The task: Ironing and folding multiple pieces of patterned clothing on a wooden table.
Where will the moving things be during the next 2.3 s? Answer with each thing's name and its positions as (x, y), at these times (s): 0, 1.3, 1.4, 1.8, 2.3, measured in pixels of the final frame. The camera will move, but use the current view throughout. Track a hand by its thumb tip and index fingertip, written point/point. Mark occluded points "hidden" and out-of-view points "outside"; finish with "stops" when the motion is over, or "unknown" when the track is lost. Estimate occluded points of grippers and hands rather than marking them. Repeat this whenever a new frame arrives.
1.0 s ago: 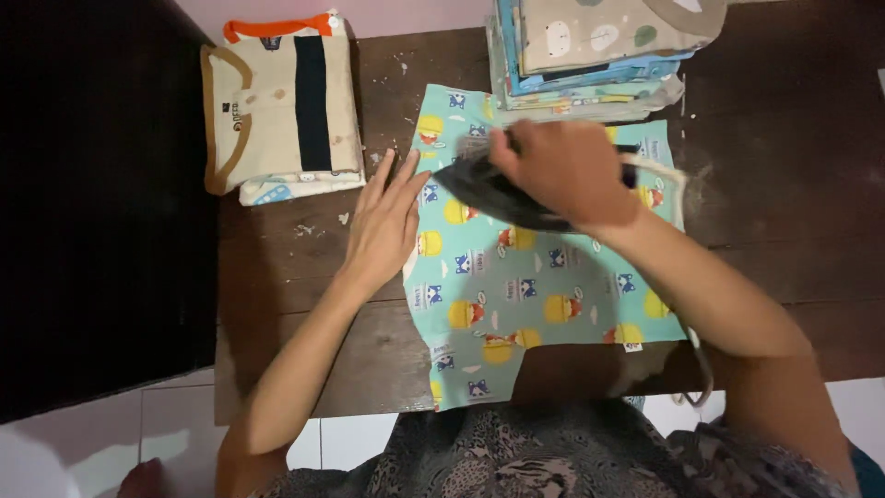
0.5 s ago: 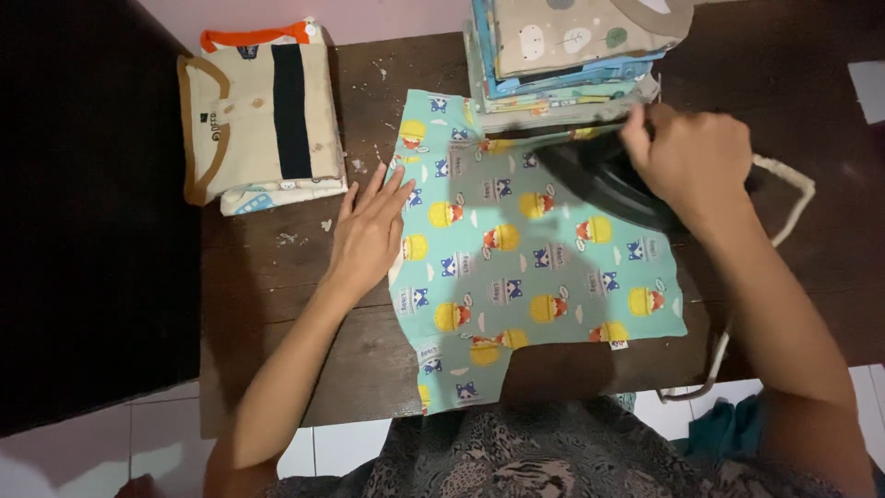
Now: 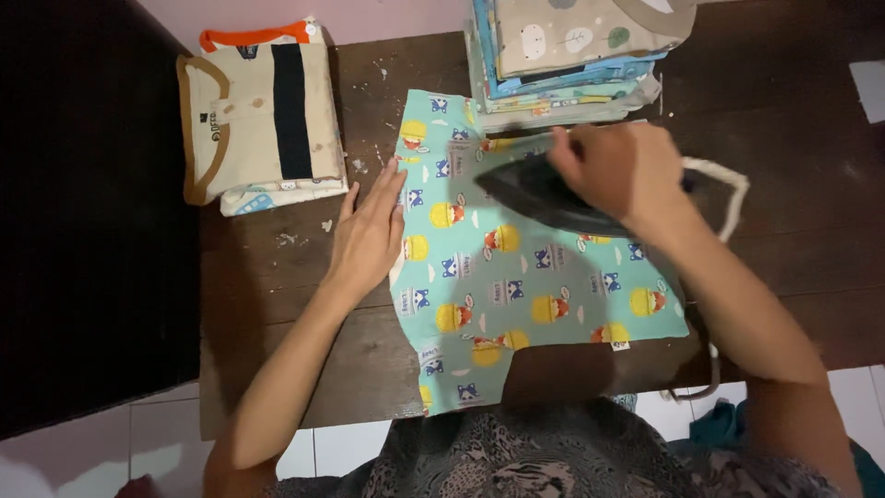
black corded clothes iron: (581, 188) (572, 234) (579, 204) (624, 183) (634, 238)
right hand: (553, 133)/(578, 151) (527, 227)/(562, 216) (540, 199)/(584, 199) (588, 146)/(630, 150) (608, 243)/(637, 226)

